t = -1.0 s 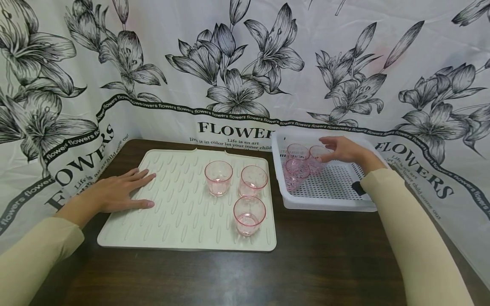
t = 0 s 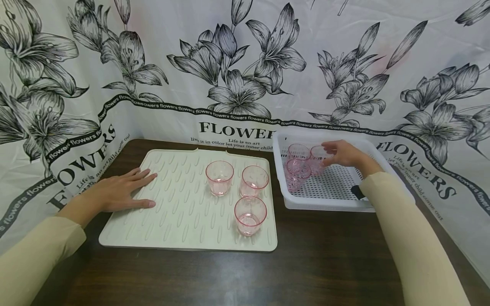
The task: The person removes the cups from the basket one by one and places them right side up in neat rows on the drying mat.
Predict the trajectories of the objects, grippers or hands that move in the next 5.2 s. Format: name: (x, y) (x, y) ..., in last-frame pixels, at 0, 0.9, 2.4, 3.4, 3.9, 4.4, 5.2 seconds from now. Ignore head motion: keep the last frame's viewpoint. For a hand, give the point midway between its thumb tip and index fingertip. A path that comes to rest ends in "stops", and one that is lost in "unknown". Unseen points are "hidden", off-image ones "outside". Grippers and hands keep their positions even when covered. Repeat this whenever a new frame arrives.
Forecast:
pink transparent cup: (320, 158) (320, 143) (249, 159) (205, 208) (205, 217) (213, 217) (212, 216)
right hand: (318, 154) (319, 137) (244, 155) (199, 206) (198, 216) (200, 216) (246, 168)

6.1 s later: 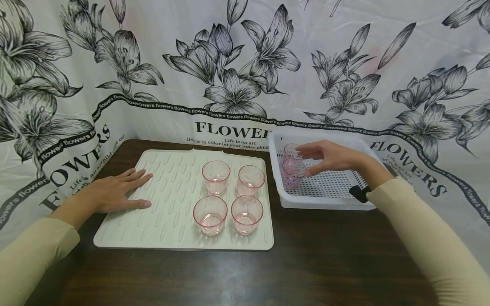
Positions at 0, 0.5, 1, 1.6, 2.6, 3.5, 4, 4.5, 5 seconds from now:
pink transparent cup: (292, 173) (292, 173) (295, 171) (295, 175) (299, 151) (267, 138) (234, 146) (201, 158) (175, 184)
right hand: (295, 161) (300, 167) (292, 170) (290, 172) (296, 148) (265, 131) (231, 140) (195, 152) (169, 181)

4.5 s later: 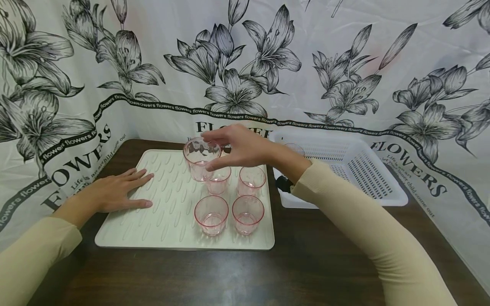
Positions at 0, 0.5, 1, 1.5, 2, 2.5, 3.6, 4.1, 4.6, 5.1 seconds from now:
pink transparent cup: (202, 158) (176, 184) (168, 204) (167, 207) (173, 206) stops
right hand: (196, 152) (170, 181) (160, 198) (158, 202) (161, 194) (205, 150) (289, 141) (293, 149) stops

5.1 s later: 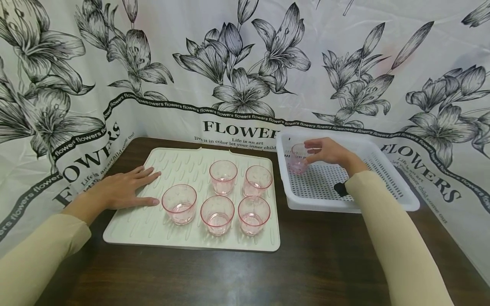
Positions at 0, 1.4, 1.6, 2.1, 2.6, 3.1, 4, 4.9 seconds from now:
pink transparent cup: (300, 157) (268, 136) (254, 136) (220, 141) (198, 149) (187, 161) (181, 170) (182, 169)
right hand: (300, 152) (268, 127) (252, 127) (217, 133) (194, 142) (181, 154) (174, 165) (178, 162)

